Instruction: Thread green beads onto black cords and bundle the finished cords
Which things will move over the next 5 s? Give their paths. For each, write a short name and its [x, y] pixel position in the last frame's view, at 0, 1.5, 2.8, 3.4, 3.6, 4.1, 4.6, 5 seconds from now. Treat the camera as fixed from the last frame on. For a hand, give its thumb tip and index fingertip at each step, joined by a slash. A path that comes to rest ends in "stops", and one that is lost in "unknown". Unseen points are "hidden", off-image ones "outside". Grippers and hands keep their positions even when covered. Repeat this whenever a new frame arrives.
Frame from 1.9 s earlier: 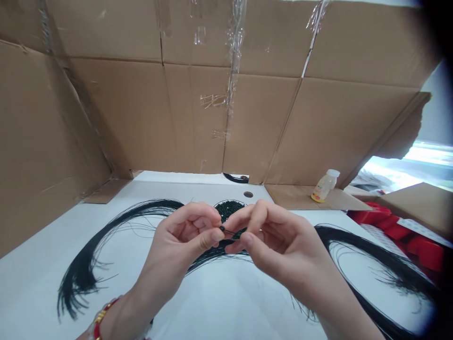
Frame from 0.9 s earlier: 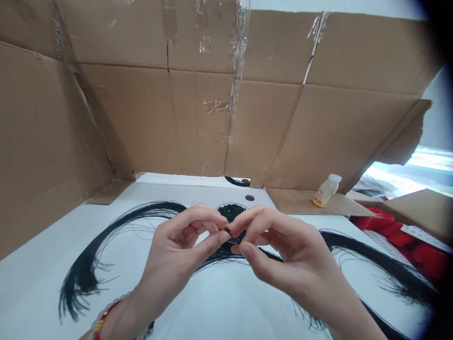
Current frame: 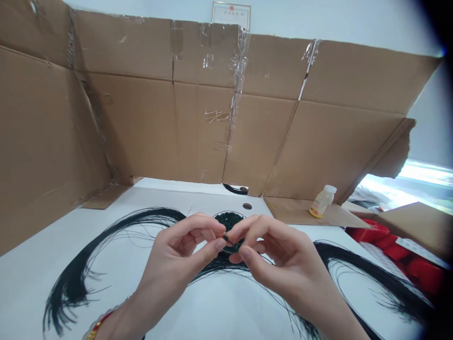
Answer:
black cord with green beads: [232, 244] [227, 238] [232, 228] [239, 235] [238, 238] [236, 243] [235, 252] [238, 250]
left hand: [226, 238]/[224, 238] [222, 238]/[223, 236] [211, 222]/[207, 223] [224, 244]/[225, 224] [225, 245]/[225, 235] [226, 242]/[227, 238] [226, 247]/[230, 238] [217, 226]/[225, 237]
right hand: [236, 251]/[247, 262] [224, 248]/[230, 248] [244, 239]/[255, 242] [246, 240]/[258, 245] [245, 244]/[258, 248] [243, 252]/[254, 252] [242, 261]/[259, 262] [248, 253]/[263, 254]

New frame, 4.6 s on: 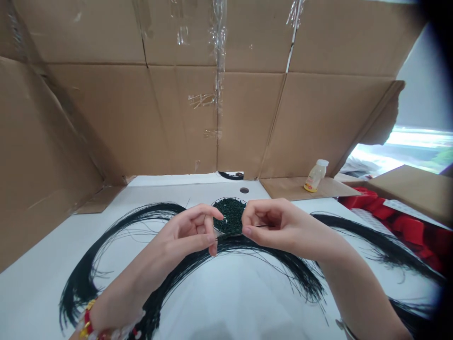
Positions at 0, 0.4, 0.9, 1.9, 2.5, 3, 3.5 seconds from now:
black cord with green beads: [230, 234] [233, 232] [234, 236] [233, 239] [227, 243] [214, 247] [227, 244]
left hand: [221, 231]/[225, 222] [210, 213]/[219, 222] [222, 246]/[227, 246] [229, 251]/[227, 254] [218, 242]/[219, 248] [100, 278]/[93, 289] [145, 294]/[148, 303]
right hand: [237, 242]/[254, 240] [242, 233]/[257, 233] [239, 235]/[253, 231] [237, 235]/[246, 238] [228, 243]/[242, 245] unknown

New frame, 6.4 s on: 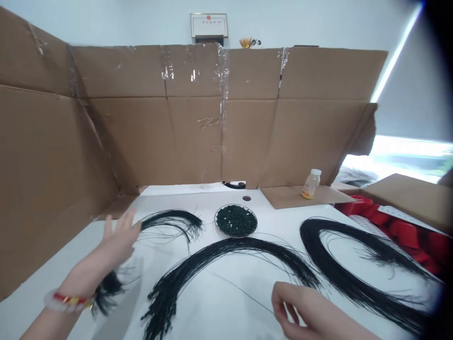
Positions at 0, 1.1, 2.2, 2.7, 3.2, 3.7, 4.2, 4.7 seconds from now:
black cord: hidden hidden hidden hidden hidden hidden [319, 221] [386, 140]
thin threading needle: hidden [257, 271] [254, 273] [254, 276] [248, 270] [246, 270] [239, 260] [233, 252]
left hand: [150, 231]/[153, 220] [252, 269]/[253, 274] [248, 268]/[250, 279] [247, 270]/[250, 285] [240, 265]/[244, 280] [239, 264]/[240, 278] [235, 258]/[235, 272] [230, 252]/[232, 263]

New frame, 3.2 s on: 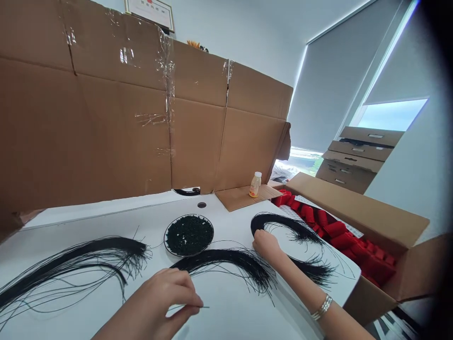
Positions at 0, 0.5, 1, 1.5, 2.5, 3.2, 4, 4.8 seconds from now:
black cord: hidden hidden [265, 222] [300, 152] [160, 248] [145, 271] [163, 281] [179, 279]
thin threading needle: [205, 307] [202, 310] [193, 304] [184, 298] [122, 227] [135, 230] [149, 240] [162, 243]
left hand: [195, 305]/[201, 323] [193, 306]/[196, 324] [187, 304]/[188, 324] [180, 302]/[183, 316] [135, 230]/[136, 235] [148, 236]/[145, 245] [159, 241]/[156, 249] [164, 249]/[167, 257]
right hand: [251, 241]/[254, 236] [255, 234]/[256, 231] [265, 222]/[261, 219] [290, 155]/[290, 154] [154, 257]/[181, 258] [147, 289]/[163, 281] [156, 249]/[170, 257] [161, 261]/[181, 259]

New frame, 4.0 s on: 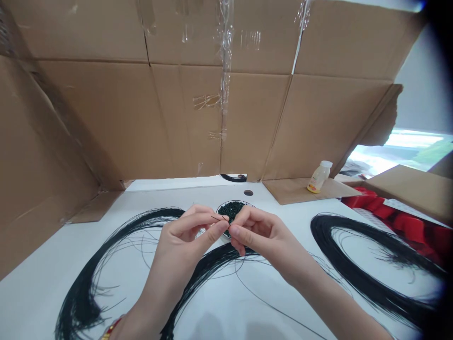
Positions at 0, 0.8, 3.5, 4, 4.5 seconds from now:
black cord: [236, 264] [251, 267] hidden hidden [410, 313]
thin threading needle: [218, 218] [229, 224] hidden hidden hidden
left hand: [226, 222]/[226, 229] [232, 230]/[234, 239] [252, 305]/[262, 311] [252, 296]/[254, 304] [259, 265]/[259, 265]
right hand: [228, 229]/[238, 240] [232, 243]/[249, 246] unknown

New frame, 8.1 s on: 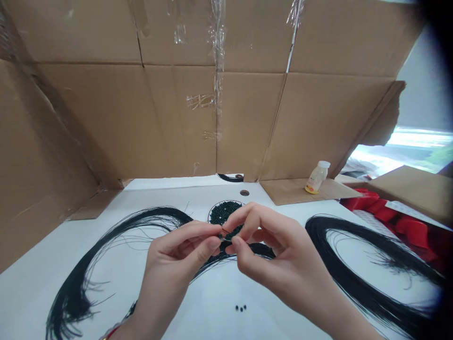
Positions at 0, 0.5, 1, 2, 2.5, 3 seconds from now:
black cord: [229, 244] [230, 245] [228, 241] [219, 253] [216, 250] [217, 254]
green bead: [220, 236] [220, 236] [224, 240] [206, 237] [207, 237] [207, 243]
left hand: [220, 236]/[218, 233] [220, 236]/[221, 234] [225, 238]/[222, 232] [207, 221]/[206, 240] [211, 220]/[202, 241] [211, 222]/[201, 245]
right hand: [235, 244]/[251, 255] [234, 253]/[254, 262] [229, 249]/[246, 257] [226, 259]/[240, 267] [225, 255]/[232, 273] [225, 259]/[232, 276]

